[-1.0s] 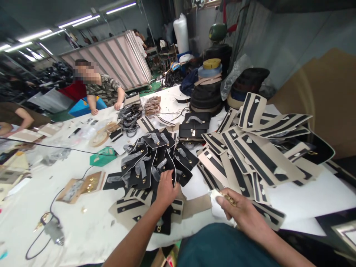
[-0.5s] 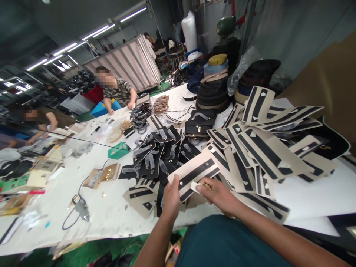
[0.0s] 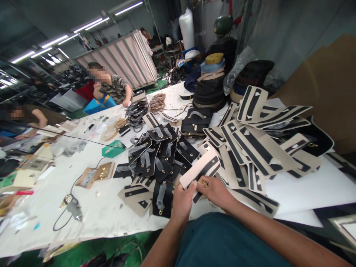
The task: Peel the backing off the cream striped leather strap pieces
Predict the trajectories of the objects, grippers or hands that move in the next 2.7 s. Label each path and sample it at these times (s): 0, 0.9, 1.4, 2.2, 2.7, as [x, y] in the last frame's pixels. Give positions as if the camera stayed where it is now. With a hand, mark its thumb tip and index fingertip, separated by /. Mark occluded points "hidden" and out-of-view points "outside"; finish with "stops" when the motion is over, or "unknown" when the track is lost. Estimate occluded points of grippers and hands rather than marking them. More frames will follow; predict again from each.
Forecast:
cream leather piece with black stripes: [201, 173] [193, 192] [196, 189] [206, 193] [217, 167]
small brass tool with white scrap: [204, 183] [217, 185] [217, 184] [217, 182] [211, 194]
left hand: [196, 181]/[193, 178] [192, 178]/[189, 171] [200, 180]/[201, 181] [209, 178]/[209, 178] [212, 151]/[208, 149]
right hand: [196, 184]/[203, 191] [212, 184]/[213, 190] [211, 184]/[215, 190] [210, 181]/[213, 186] [211, 196]/[214, 202]

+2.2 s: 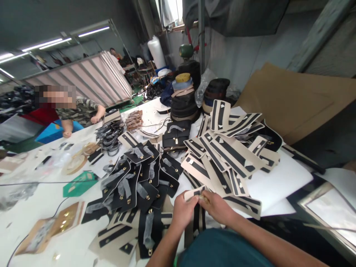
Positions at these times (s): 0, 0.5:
cream leather piece with black stripes: [197, 215] [203, 183]
small brass tool with white scrap: [206, 199] [202, 217]
left hand: [198, 196]/[198, 196] [195, 167]/[192, 165]
right hand: [200, 199]/[203, 204] [202, 220]/[206, 225]

